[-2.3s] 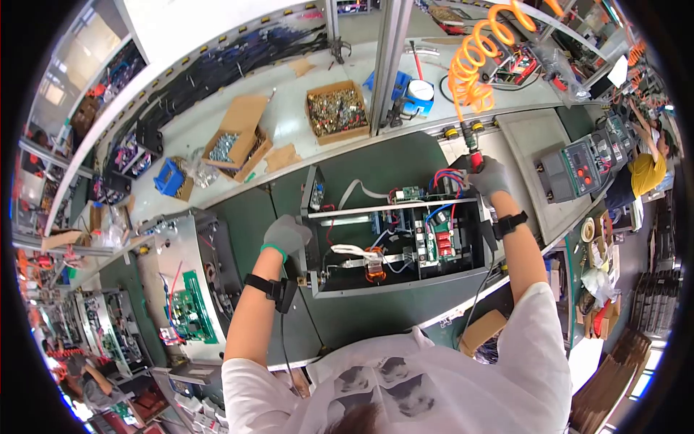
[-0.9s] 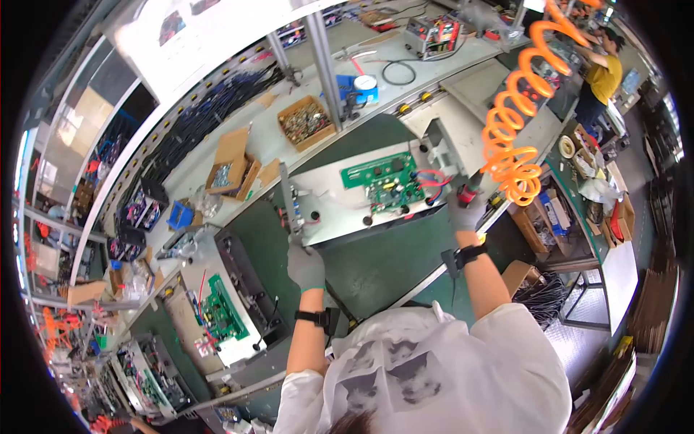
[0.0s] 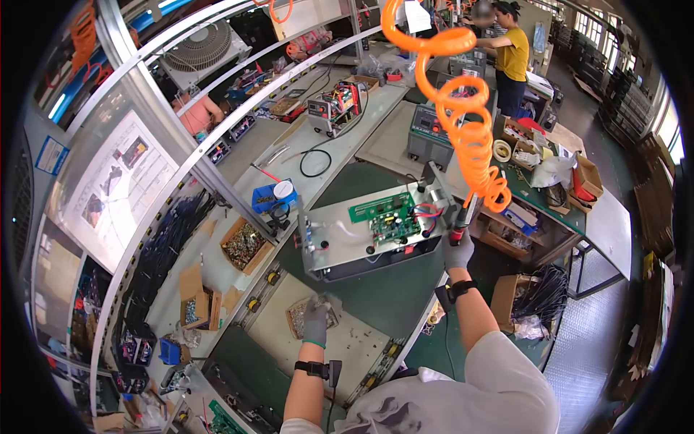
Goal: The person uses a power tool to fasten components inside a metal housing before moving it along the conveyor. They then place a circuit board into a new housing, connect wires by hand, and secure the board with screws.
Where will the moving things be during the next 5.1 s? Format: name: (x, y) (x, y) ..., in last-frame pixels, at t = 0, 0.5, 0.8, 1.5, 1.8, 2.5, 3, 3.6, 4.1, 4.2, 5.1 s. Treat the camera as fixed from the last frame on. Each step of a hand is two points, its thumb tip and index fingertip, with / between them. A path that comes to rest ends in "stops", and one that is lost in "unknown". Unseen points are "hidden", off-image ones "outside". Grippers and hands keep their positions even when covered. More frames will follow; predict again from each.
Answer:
red and silver pneumatic screwdriver: (458, 232) (407, 334) (349, 366) (319, 429) (374, 380) (376, 371) (386, 361) (369, 369) stops
metal housing with green circuit board and loose wires: (228, 412) (228, 412) (228, 412) (246, 391) (275, 358) (299, 339) (299, 337) (290, 338) (290, 342) (285, 336) (282, 344)
dark green conveyor pallet: (249, 380) (262, 403) (267, 416) (254, 418) (280, 381) (301, 362) (298, 354) stops
cardboard box of brass screws: (312, 318) (312, 318) (312, 318) (312, 318) (307, 351) (301, 402) (283, 417) stops
white circuit breaker: outside outside outside outside outside outside outside outside (273, 406) (274, 410) (311, 382)
left hand: (322, 307)/(308, 295) (338, 401)/(337, 390) outside outside (294, 426)/(296, 419) (288, 419)/(291, 420) (278, 430)/(266, 428) (304, 405)/(272, 387) (261, 431)/(250, 404) (283, 428)/(255, 404) (314, 383)/(318, 373)
right hand: (445, 235)/(454, 230) (399, 346)/(398, 339) (350, 378)/(347, 373) outside/(305, 427) (368, 388)/(352, 361) (364, 369)/(357, 346) (371, 359)/(366, 339) (357, 372)/(351, 352) (359, 375)/(350, 356) (358, 374)/(349, 357) (353, 383)/(344, 359)

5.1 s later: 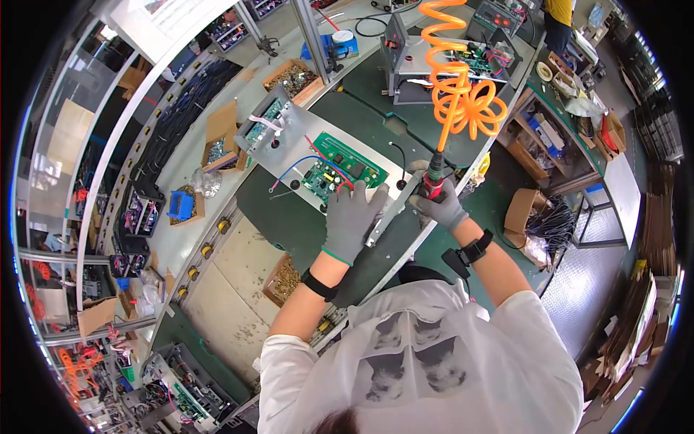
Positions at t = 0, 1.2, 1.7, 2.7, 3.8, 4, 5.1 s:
red and silver pneumatic screwdriver: (432, 187) (424, 192) (428, 195) (460, 197) (313, 329) (350, 310) (380, 308)
white circuit breaker: (367, 197) (373, 196) (379, 194) (363, 220) (394, 201) stops
left hand: (368, 203)/(379, 184) (374, 212)/(377, 183) (388, 210)/(377, 181) (379, 232)/(368, 199) (336, 318)/(325, 304) (317, 322)/(312, 309) (272, 335)/(270, 335)
right hand: (414, 204)/(412, 169) (409, 213)/(410, 179) (417, 219)/(416, 171) (446, 202)/(449, 185) (330, 344)/(322, 325) (363, 324)/(350, 310) (386, 331)/(397, 316)

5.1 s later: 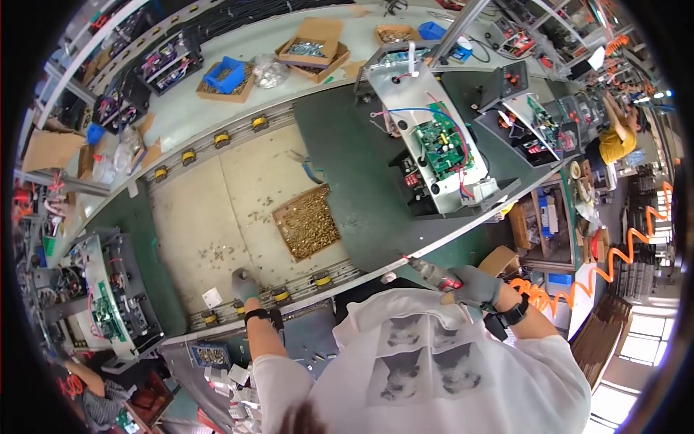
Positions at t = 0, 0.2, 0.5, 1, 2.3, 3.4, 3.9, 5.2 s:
red and silver pneumatic screwdriver: (439, 278) (448, 280) (436, 283) (438, 281) (494, 311) (474, 251) (475, 244) hidden
left hand: (244, 269)/(241, 268) (232, 276)/(232, 273) (241, 262)/(240, 263) (245, 259)/(244, 259) (487, 275)/(481, 276) (464, 198)/(466, 176) (476, 206)/(476, 185) (430, 184)/(426, 170)
right hand: (442, 302)/(448, 291) (452, 308)/(455, 297) (442, 310)/(442, 297) (443, 306)/(447, 292) (497, 334)/(493, 317) (471, 289)/(460, 284) (480, 251)/(466, 245) (475, 281)/(473, 268)

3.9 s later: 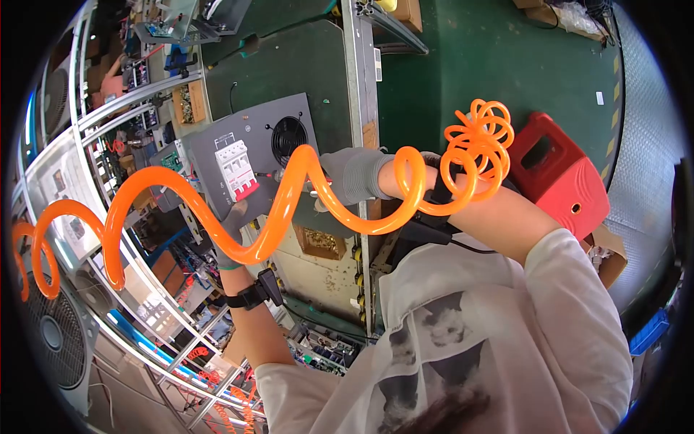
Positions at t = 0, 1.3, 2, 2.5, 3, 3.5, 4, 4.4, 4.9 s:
red and silver pneumatic screwdriver: (304, 180) hidden (351, 245) (341, 249) (323, 241) (281, 194) (268, 194) (271, 195) (306, 201)
left hand: (239, 201)/(225, 182) (231, 235)/(226, 225) (274, 235)/(283, 221) (260, 252)/(278, 235) (254, 244)/(263, 228) (231, 195)/(221, 197) (233, 195)/(222, 202) (235, 198)/(220, 201) (237, 199)/(222, 201)
right hand: (295, 202)/(310, 182) (372, 191)/(369, 162) (365, 289)/(370, 234) (358, 288)/(354, 235) (338, 280)/(337, 232) (298, 232)/(297, 181) (285, 230)/(289, 180) (287, 231)/(289, 181) (326, 247)/(323, 192)

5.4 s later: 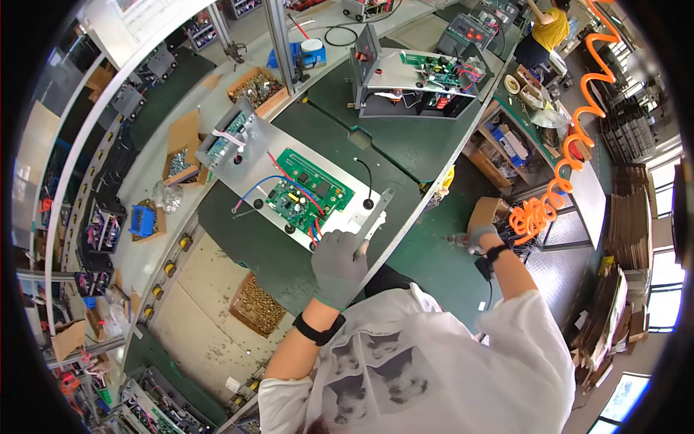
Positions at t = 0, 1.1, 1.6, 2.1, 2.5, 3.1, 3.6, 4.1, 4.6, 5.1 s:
left hand: (363, 245)/(351, 246) (354, 242)/(350, 233) (311, 202)/(307, 191) (285, 223)/(272, 214) (284, 243)/(275, 236) (286, 232)/(271, 224) (284, 252)/(278, 244) (299, 234)/(297, 229) (255, 194)/(242, 187) (266, 186)/(261, 182)
right hand: (473, 252)/(475, 242) (366, 156)/(359, 173) (331, 192)/(325, 189) (350, 189)/(350, 187) (346, 192)/(347, 189) (344, 191)/(344, 188) (272, 180)/(262, 193) (265, 179)/(257, 182) (274, 177)/(275, 175) (292, 172)/(273, 162)

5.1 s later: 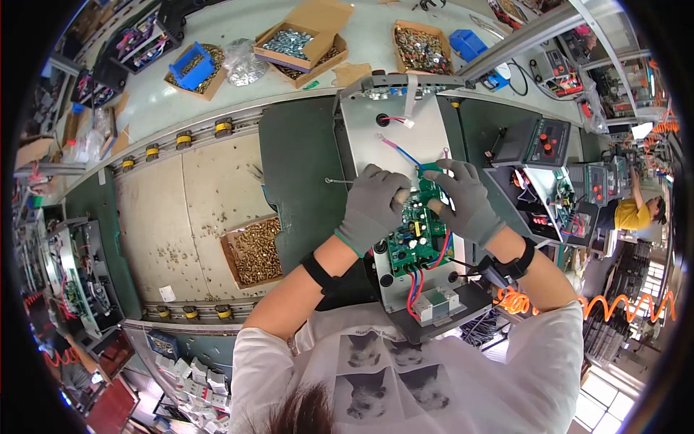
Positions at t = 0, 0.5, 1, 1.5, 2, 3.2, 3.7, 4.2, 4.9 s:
left hand: (402, 192)/(404, 185) (404, 195)/(403, 186) (414, 199)/(414, 189) (420, 199)/(422, 188) (411, 201)/(417, 186) (400, 186)/(401, 178) (410, 195)/(411, 185) (407, 198)/(419, 193) (419, 197)/(420, 191)
right hand: (437, 204)/(429, 175) (434, 203)/(429, 183) (430, 204)/(424, 184) (430, 203)/(423, 183) (424, 203)/(424, 183) (424, 201)/(420, 183) stops

